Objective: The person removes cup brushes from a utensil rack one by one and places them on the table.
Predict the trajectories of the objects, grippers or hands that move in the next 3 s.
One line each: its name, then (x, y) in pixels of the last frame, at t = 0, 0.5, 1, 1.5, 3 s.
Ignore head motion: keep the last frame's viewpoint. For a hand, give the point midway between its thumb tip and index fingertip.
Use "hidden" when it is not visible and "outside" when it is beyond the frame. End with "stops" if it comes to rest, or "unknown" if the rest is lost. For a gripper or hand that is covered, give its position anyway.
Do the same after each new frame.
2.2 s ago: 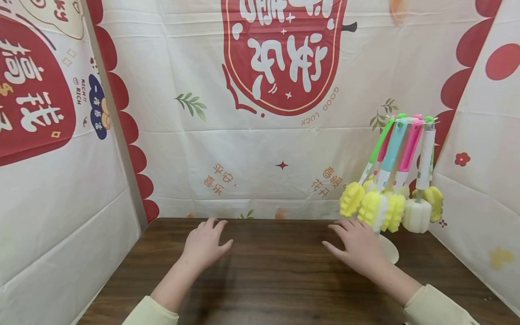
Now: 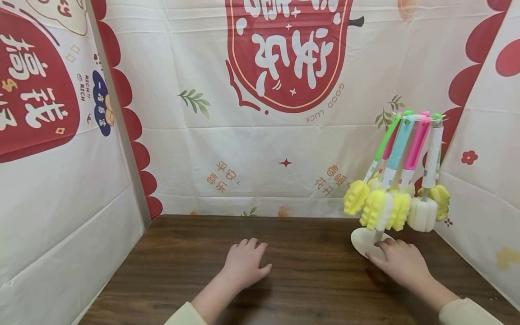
left hand: (276, 255) (285, 255) (289, 254) (287, 251) (280, 247)
right hand: (379, 252) (382, 248) (385, 243) (385, 234) unknown

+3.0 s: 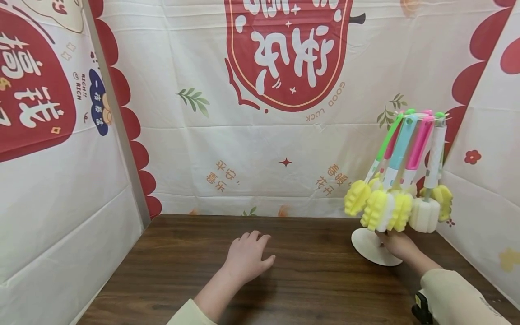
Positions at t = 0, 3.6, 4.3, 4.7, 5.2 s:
left hand: (280, 248) (269, 239) (265, 230) (263, 221) (269, 213)

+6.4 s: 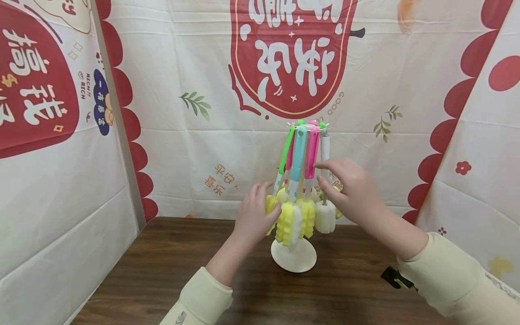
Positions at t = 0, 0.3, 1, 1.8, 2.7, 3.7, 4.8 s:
green-handled yellow sponge brush: (279, 181) (279, 181) (280, 180) (283, 184) (284, 186) (270, 187) (237, 218)
left hand: (284, 194) (287, 190) (291, 184) (292, 185) (291, 187) (279, 186) (247, 212)
right hand: (325, 173) (331, 152) (322, 133) (322, 128) stops

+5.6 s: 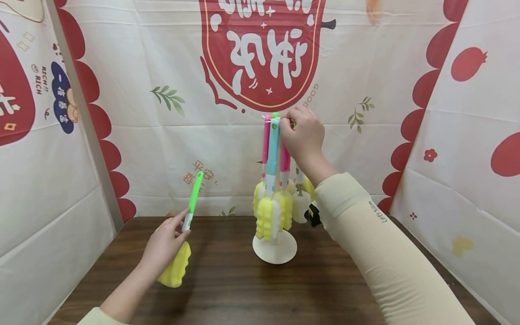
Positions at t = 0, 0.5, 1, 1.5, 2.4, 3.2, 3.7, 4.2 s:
green-handled yellow sponge brush: (186, 228) (168, 234) (158, 242) (147, 248) (148, 258) (149, 262) stops
left hand: (197, 220) (181, 226) (170, 234) (160, 239) (162, 252) (160, 257) stops

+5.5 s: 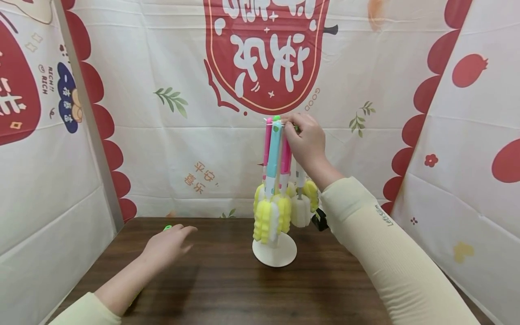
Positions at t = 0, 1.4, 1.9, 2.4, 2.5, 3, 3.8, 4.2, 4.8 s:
blue-handled yellow and white sponge brush: (271, 184) (271, 184) (271, 184) (270, 183) (270, 183) (268, 183) (267, 183) (265, 181) (253, 181)
left hand: (202, 240) (255, 217) (268, 212) (274, 214) (274, 214) (272, 214) (269, 213) (267, 210) (255, 213)

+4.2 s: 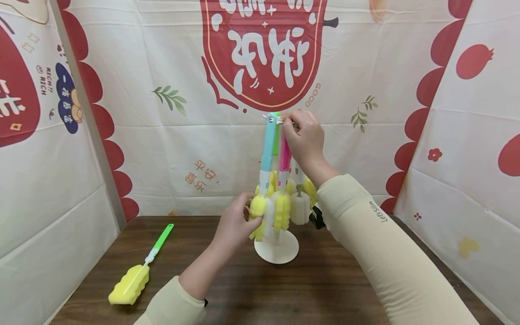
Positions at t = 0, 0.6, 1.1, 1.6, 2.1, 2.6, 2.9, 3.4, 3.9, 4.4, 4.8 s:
blue-handled yellow and white sponge brush: (265, 179) (252, 179) (235, 182) (225, 189) (212, 196) (204, 208) (198, 213) (188, 223) (178, 234) (172, 239) (170, 245)
left hand: (267, 208) (255, 210) (240, 213) (228, 217) (214, 227) (205, 235) (199, 240) (189, 248) (180, 256) (173, 262) (171, 268)

